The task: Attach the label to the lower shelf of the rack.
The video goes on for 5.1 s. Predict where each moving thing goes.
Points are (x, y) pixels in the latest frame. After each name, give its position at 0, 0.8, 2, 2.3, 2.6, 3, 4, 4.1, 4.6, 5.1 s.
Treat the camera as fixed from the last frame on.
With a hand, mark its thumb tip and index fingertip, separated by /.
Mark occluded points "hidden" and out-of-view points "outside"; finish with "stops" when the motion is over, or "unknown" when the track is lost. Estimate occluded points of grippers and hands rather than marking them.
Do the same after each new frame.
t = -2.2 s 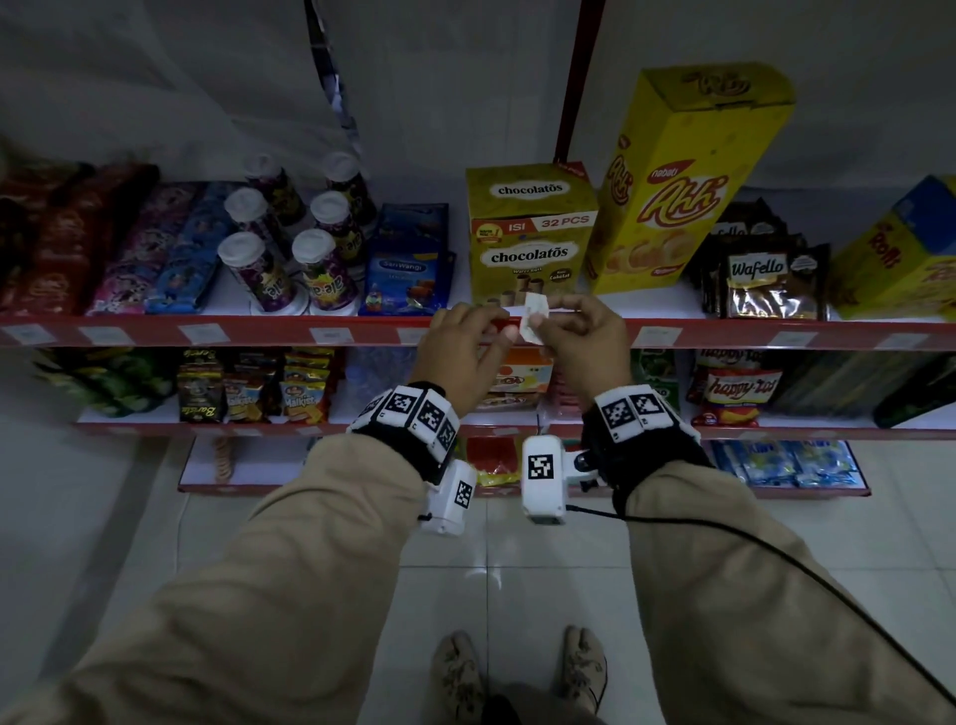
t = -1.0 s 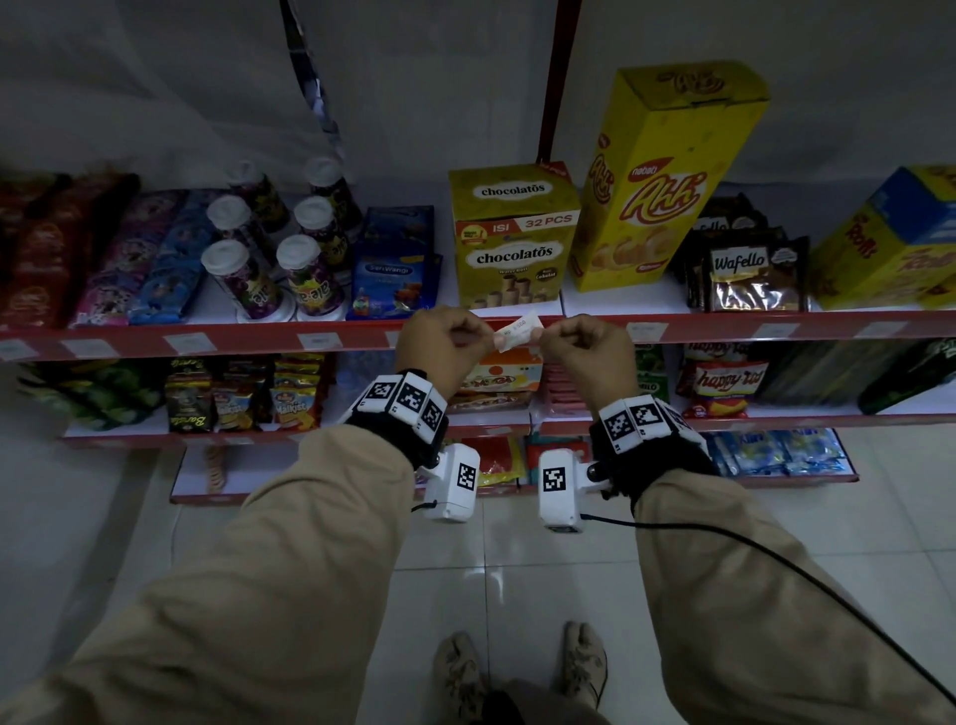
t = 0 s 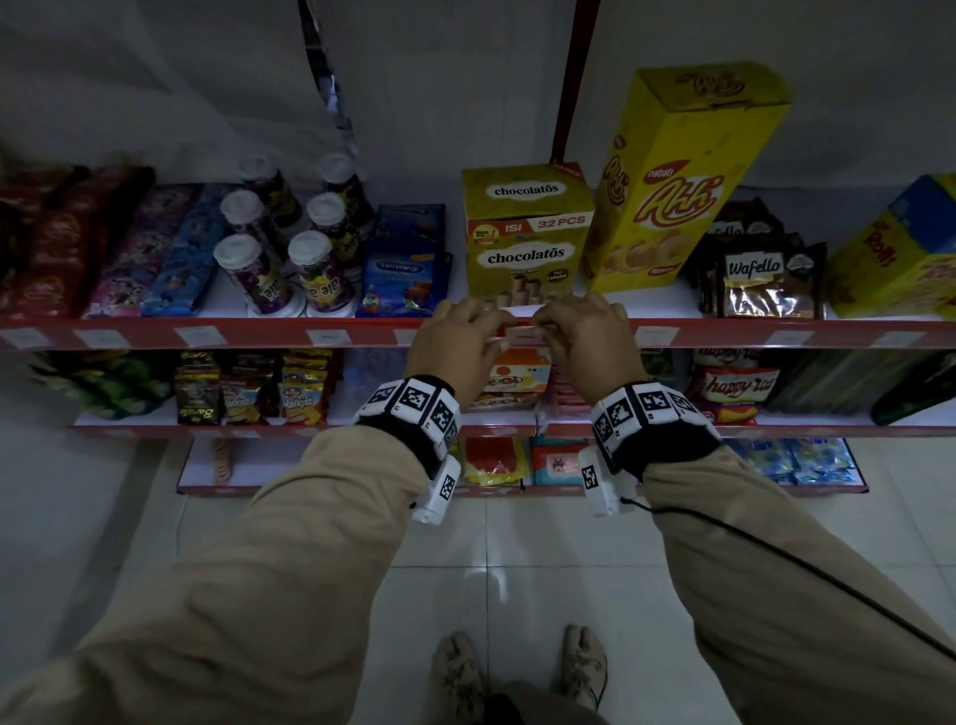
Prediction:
white price label 2: (405, 336) (405, 336) (405, 336) (405, 336) (405, 336) (399, 337) (382, 326) (381, 328) (385, 332) (381, 317)
left hand: (508, 342)/(508, 314) (506, 338)/(502, 329) (412, 358)/(418, 320) (366, 367)/(385, 324) (359, 375)/(388, 329) (360, 373)/(383, 331) (371, 330)/(367, 335) (371, 327)/(367, 331) (376, 335)/(367, 329) (366, 346)/(365, 311)
right hand: (542, 330)/(538, 324) (553, 345)/(562, 340) (485, 355)/(487, 329) (444, 356)/(440, 333) (431, 359)/(426, 337) (425, 356)/(424, 330) (393, 323)/(399, 318) (396, 320)/(405, 322) (403, 317)/(395, 310) (411, 312)/(405, 308)

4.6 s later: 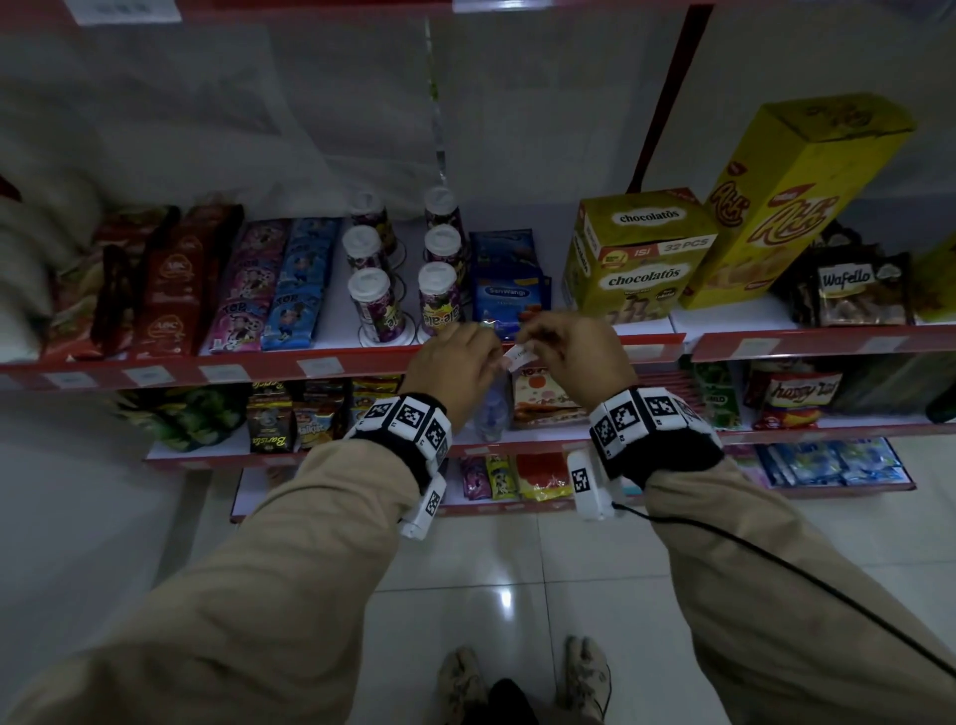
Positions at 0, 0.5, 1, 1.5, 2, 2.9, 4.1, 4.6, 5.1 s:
white price label 3: (438, 361) (438, 361) (438, 361) (438, 361) (438, 361) (438, 361) (428, 339) (418, 350) (409, 348)
left hand: (504, 359)/(488, 353) (494, 369)/(488, 336) (492, 369)/(490, 325) (492, 376)/(494, 351) (481, 377)/(492, 350) (394, 392)/(411, 357) (397, 366)/(407, 349) (398, 356)/(395, 356) (376, 369)/(387, 346)
right hand: (531, 340)/(521, 334) (536, 335)/(530, 332) (537, 342)/(530, 339) (542, 362)/(538, 351) (543, 364)/(542, 353) (469, 393)/(461, 363) (454, 341)/(447, 330) (427, 354)/(425, 332) (439, 344)/(431, 338)

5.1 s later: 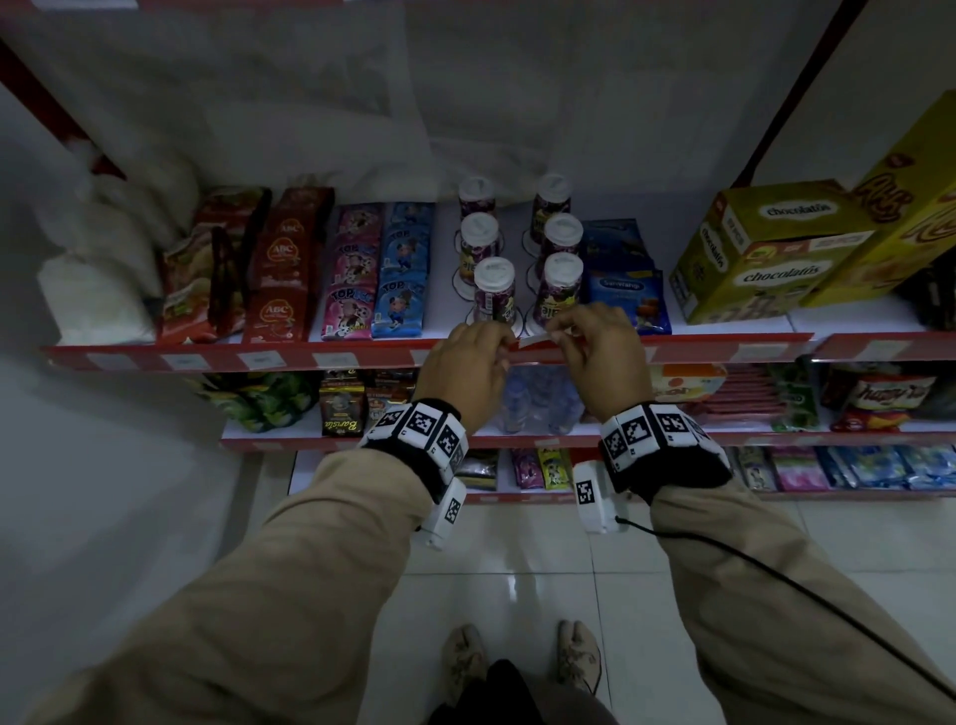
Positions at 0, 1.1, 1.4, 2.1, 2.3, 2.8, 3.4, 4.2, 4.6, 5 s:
white price label 3: (532, 341) (532, 356) (533, 356) (517, 357) stops
white price label 4: (420, 357) (420, 357) (420, 357) (420, 357) (420, 357) (420, 357) (421, 359) (408, 347) (407, 351) (402, 340)
left hand: (498, 361)/(507, 337) (487, 373)/(501, 354) (487, 377)/(498, 358) (456, 398)/(479, 356) (409, 401)/(431, 349) (377, 405)/(409, 345) (383, 397)/(405, 353) (382, 346)/(381, 351) (391, 357)/(380, 357) (367, 368)/(369, 333)
right hand: (562, 338)/(553, 331) (565, 360)/(562, 353) (568, 360)/(563, 354) (530, 374)/(521, 348) (494, 379)/(485, 347) (459, 384)/(449, 355) (439, 376)/(441, 361) (408, 355)/(422, 339) (426, 337)/(415, 332) (423, 333)/(417, 328)

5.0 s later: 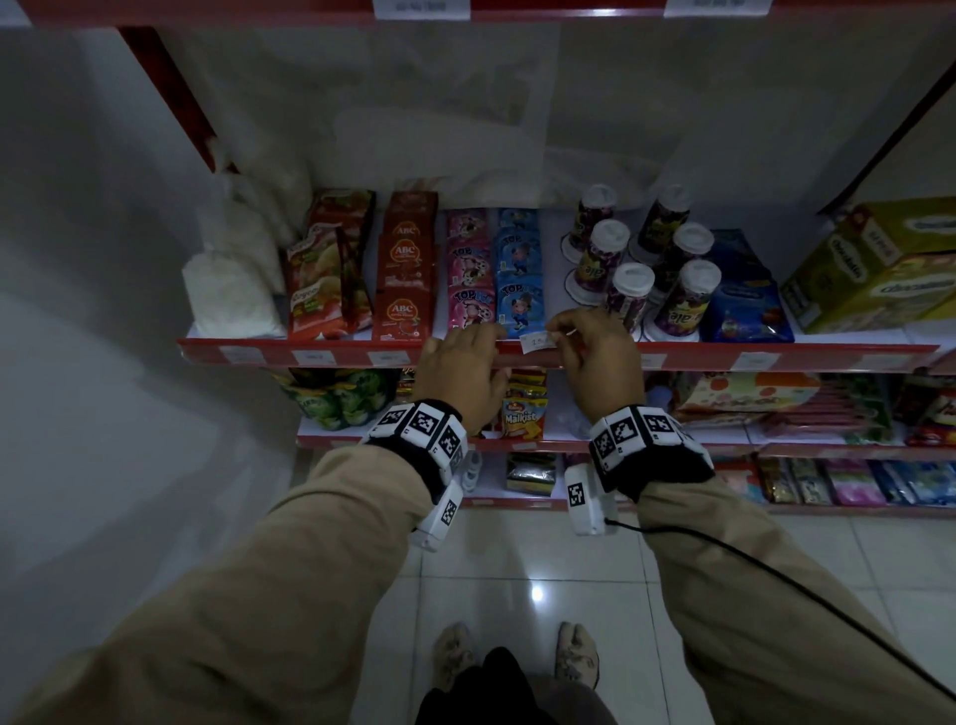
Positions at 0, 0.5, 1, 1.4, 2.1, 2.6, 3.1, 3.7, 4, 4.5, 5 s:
white price label 4: (536, 341) (530, 343) (527, 357) (525, 359) (528, 359) hidden hidden hidden hidden hidden hidden
white price label 5: (460, 359) (460, 359) (460, 359) (460, 359) (460, 359) (460, 359) (460, 359) (454, 359) (461, 318) (450, 351) (458, 342)
left hand: (506, 367)/(505, 333) (507, 372)/(507, 330) (504, 374)/(507, 343) (503, 373)/(502, 345) (498, 379)/(504, 343) (444, 380)/(465, 344) (418, 392)/(442, 346) (425, 385)/(439, 344) (441, 349)/(438, 332) (436, 356)/(435, 347) (436, 357)/(443, 329)
right hand: (562, 335)/(554, 330) (558, 339)/(549, 334) (561, 361)/(546, 347) (556, 358)/(553, 354) (558, 364)/(556, 355) (518, 374)/(511, 353) (495, 389)/(485, 361) (480, 359)/(478, 348) (471, 338)/(478, 324) (463, 352)/(455, 328) (483, 338)/(477, 331)

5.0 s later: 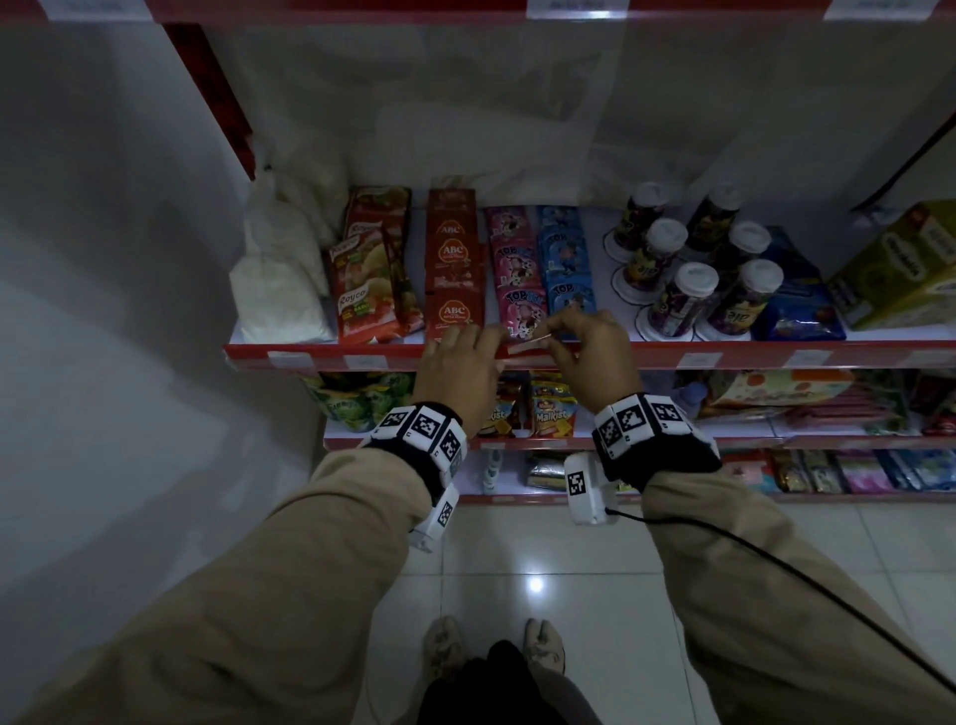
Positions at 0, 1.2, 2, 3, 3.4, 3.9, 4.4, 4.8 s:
white price label 5: (527, 345) (526, 363) (540, 361) stops
white price label 6: hidden hidden hidden (446, 365) (440, 341) (434, 354) (442, 338) (449, 358)
left hand: (496, 360)/(501, 331) (496, 372)/(506, 349) (479, 383)/(494, 348) (418, 410)/(430, 364) (428, 355)/(419, 328) (422, 359)/(413, 360) (431, 370)/(420, 342) (429, 366)/(426, 353)
right hand: (545, 340)/(538, 334) (558, 368)/(556, 358) (549, 380)/(542, 354) (464, 378)/(461, 357) (456, 348)/(455, 337) (450, 356)/(447, 331) (469, 334)/(460, 327) (475, 360)/(467, 349)

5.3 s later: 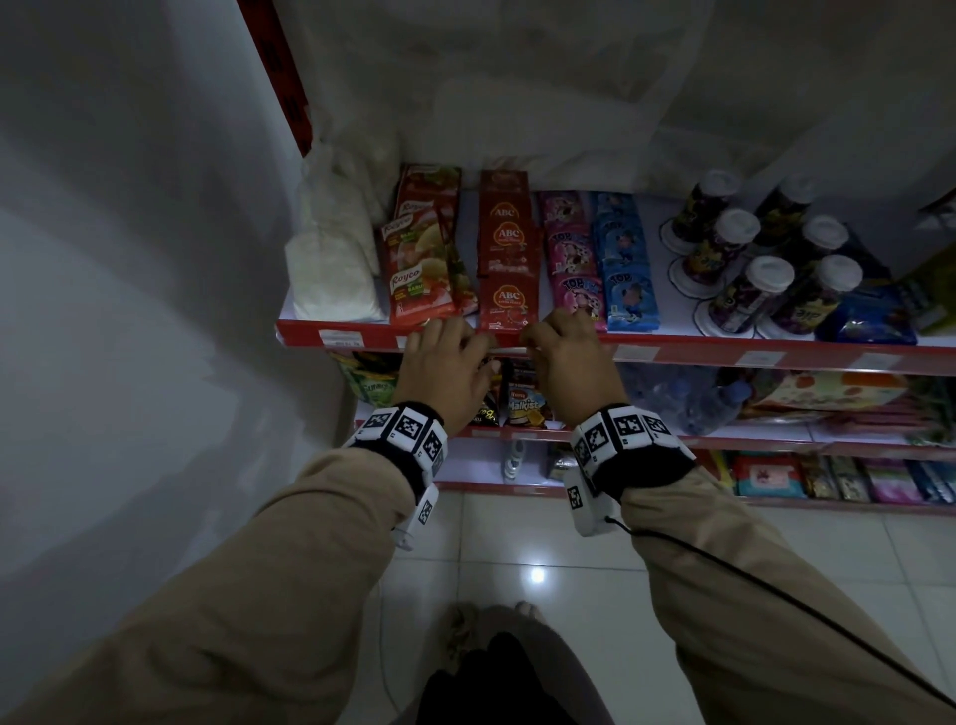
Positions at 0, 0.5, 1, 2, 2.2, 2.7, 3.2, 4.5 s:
white price label 7: (410, 344) (410, 344) (410, 344) (410, 344) (410, 345) (419, 318) (403, 338) (412, 344)
left hand: (492, 363)/(484, 343) (467, 380)/(479, 344) (417, 398)/(435, 347) (375, 395)/(394, 345) (374, 390)/(392, 340) (391, 348)/(386, 330) (386, 347)/(385, 340) (391, 349)/(392, 333)
right hand: (544, 358)/(532, 345) (552, 367)/(533, 340) (522, 369)/(502, 337) (444, 380)/(435, 344) (434, 367)/(431, 341) (442, 331)/(437, 318) (409, 338)/(409, 303) (441, 343)/(442, 337)

